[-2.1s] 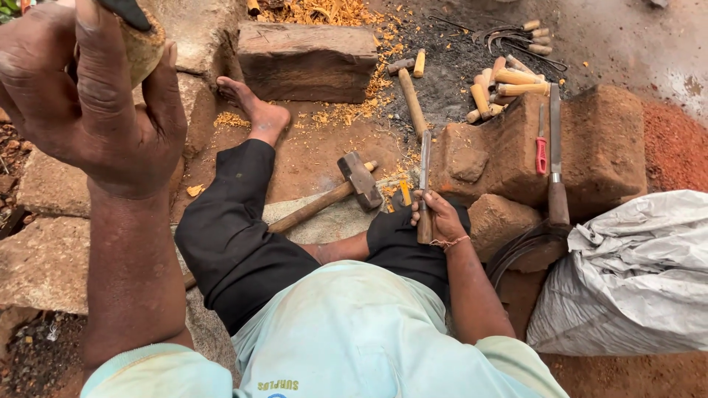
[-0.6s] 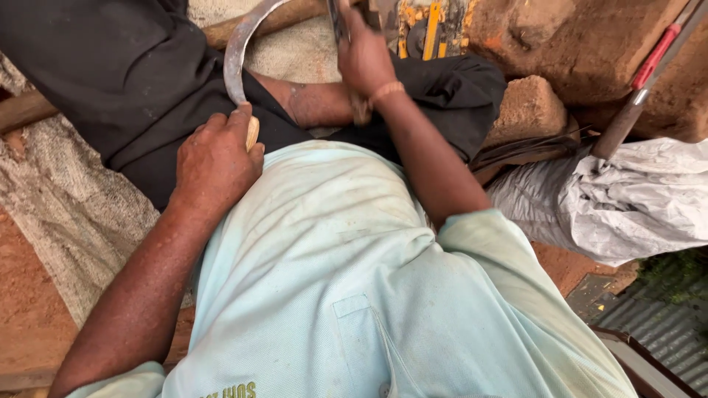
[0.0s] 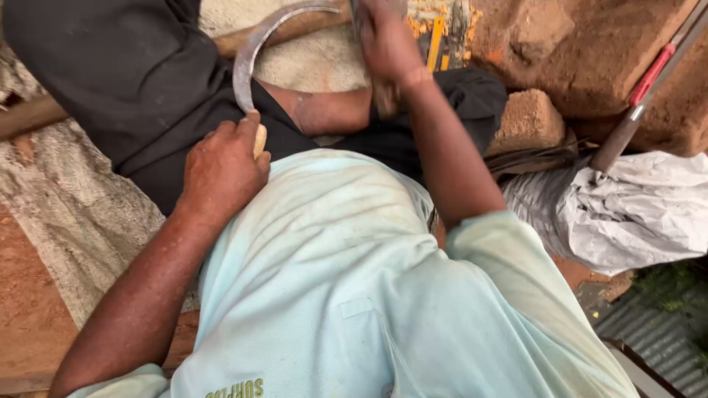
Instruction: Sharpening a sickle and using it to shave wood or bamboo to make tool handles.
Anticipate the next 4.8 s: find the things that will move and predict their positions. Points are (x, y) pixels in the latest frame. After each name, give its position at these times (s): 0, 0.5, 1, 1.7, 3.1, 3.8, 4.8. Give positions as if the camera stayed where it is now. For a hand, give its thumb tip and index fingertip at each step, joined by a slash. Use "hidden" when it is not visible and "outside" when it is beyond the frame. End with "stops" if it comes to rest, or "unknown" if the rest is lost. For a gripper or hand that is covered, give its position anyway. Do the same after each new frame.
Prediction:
sickle with wooden handle: (248, 53) (250, 50) (254, 55) (248, 53) (257, 49) (276, 41) (286, 70)
short metal file with wooden handle: (363, 28) (351, 13) (335, 55) (322, 55) (292, 71) (285, 96) (300, 66)
left hand: (266, 158)/(253, 113) (267, 160)/(255, 114) (267, 159)/(255, 113) (263, 156)/(254, 110) (268, 147)/(263, 101) (277, 144)/(271, 97) (190, 95)/(213, 94)
right hand: (365, 34)/(360, 6) (355, 32)/(353, 15) (349, 61)/(340, 29) (341, 56)/(336, 32) (336, 79)/(319, 57) (324, 114)/(315, 89) (326, 106)/(313, 75)

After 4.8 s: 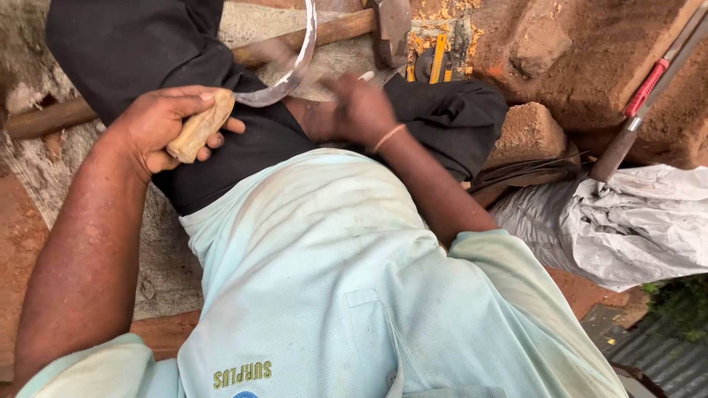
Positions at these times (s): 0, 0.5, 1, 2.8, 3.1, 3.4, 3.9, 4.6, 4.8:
sickle with wooden handle: (297, 75) (278, 90) outside hidden (608, 38) (528, 83) (459, 124) (475, 118) (492, 125)
short metal file with wooden handle: (310, 73) (372, 58) stops
left hand: (208, 95)/(228, 96) (284, 101)/(286, 73) (435, 110)/(442, 68) unknown
right hand: (334, 111)/(322, 81) (360, 88)/(377, 48) (422, 123)/(440, 83) outside (508, 175)/(563, 138) (411, 184)/(437, 148) (442, 181)/(470, 129) (462, 148)/(458, 132) (520, 158)/(517, 126)

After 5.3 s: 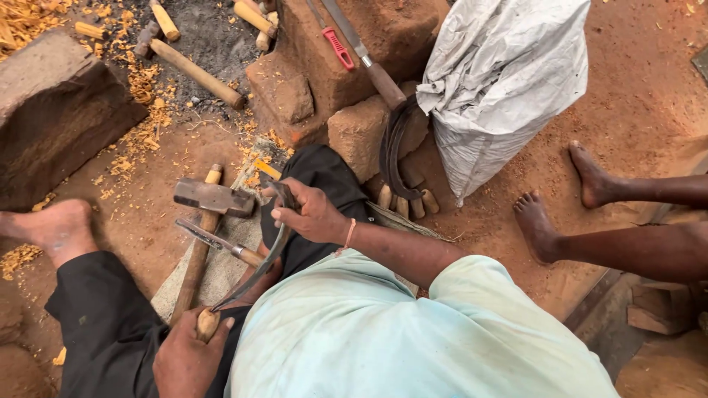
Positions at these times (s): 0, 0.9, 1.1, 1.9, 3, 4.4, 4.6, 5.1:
sickle with wooden handle: (281, 238) (284, 240) (273, 234) (216, 311) (230, 278) outside outside outside
left hand: (229, 322)/(205, 311) (234, 319)/(215, 308) (248, 311)/(224, 303) (241, 339)/(231, 360) (242, 330)/(230, 330) outside outside outside
right hand: (273, 214)/(267, 195) (281, 199)/(277, 210) (285, 179)/(269, 196) (230, 329)/(236, 303) (219, 292)/(205, 267) (227, 139)/(219, 139) unknown

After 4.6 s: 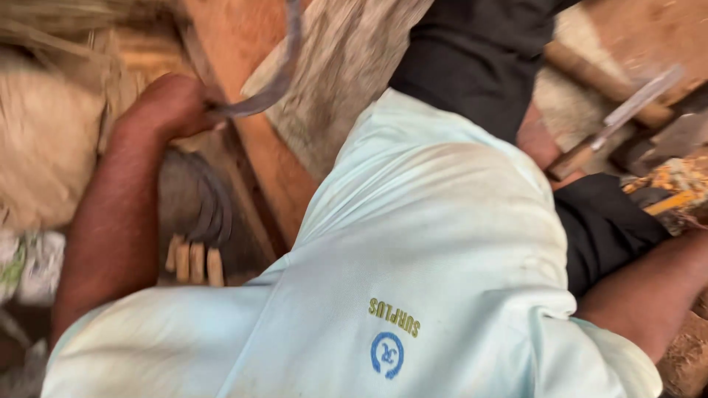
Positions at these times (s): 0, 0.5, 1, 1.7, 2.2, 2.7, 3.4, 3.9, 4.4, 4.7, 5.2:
sickle with wooden handle: (284, 75) (216, 176) hidden hidden hidden hidden hidden hidden hidden hidden hidden
sickle with wooden handle: hidden hidden hidden hidden (603, 364) (599, 383) outside outside outside outside outside
left hand: (220, 129)/(216, 117) (142, 218)/(138, 217) (246, 53)/(244, 38) (593, 202)/(612, 193) (590, 124)/(613, 106) (586, 167)/(615, 156) (648, 169)/outside (691, 176)/(707, 156) outside outside outside

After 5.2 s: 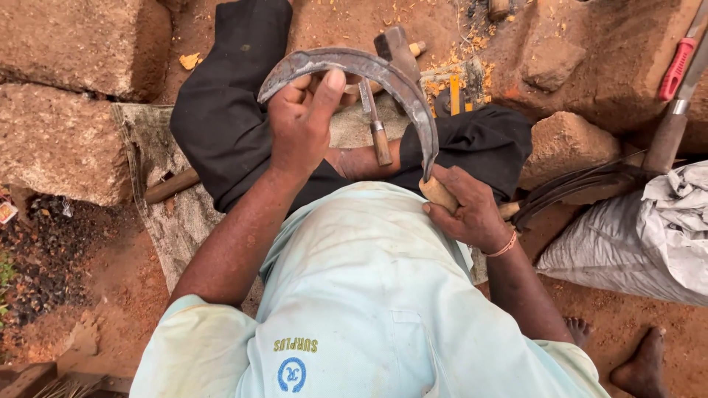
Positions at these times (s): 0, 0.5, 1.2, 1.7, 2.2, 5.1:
sickle with wooden handle: (387, 75) (349, 108) (338, 108) (363, 71) (363, 91) (323, 88)
short metal file with wooden handle: (372, 111) (372, 111) (372, 111) (369, 104) hidden (484, 69)
thin file with red handle: (688, 40) (688, 40) (688, 40) hidden hidden (373, 70)
left hand: (335, 78)/(345, 71) (331, 72)/(342, 55) (315, 59)/(334, 54) (366, 93)/(360, 87) (425, 112)/(427, 105) (366, 141)/(374, 85)
right hand: (427, 204)/(429, 165) (479, 209)/(438, 196) (446, 163)/(419, 156) (373, 127)/(376, 109) unknown

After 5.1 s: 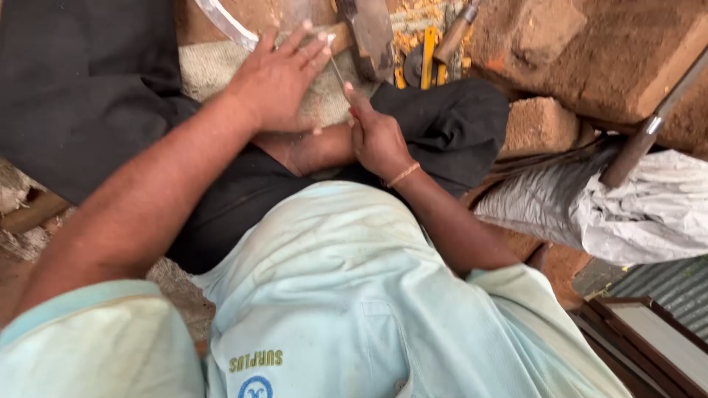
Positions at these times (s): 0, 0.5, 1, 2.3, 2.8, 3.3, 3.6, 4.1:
sickle with wooden handle: (243, 36) (230, 11) (258, 24) (231, 29) (240, 30) (250, 30) (246, 40) (226, 32)
thin file with red handle: (341, 77) (339, 32) (333, 27) (320, 88) (315, 53) (339, 36) (363, 64) (338, 73)
left hand: (315, 116)/(323, 35) (316, 95)/(321, 15) (305, 76)/(306, 13) (279, 123)/(296, 45) unknown
right hand: (353, 102)/(346, 73) (351, 74)/(344, 53) (343, 67)/(337, 40) (332, 112)/(324, 86) (331, 88)/(324, 62) (346, 60)/(340, 27) (366, 80)/(369, 41) (344, 95)/(342, 56)

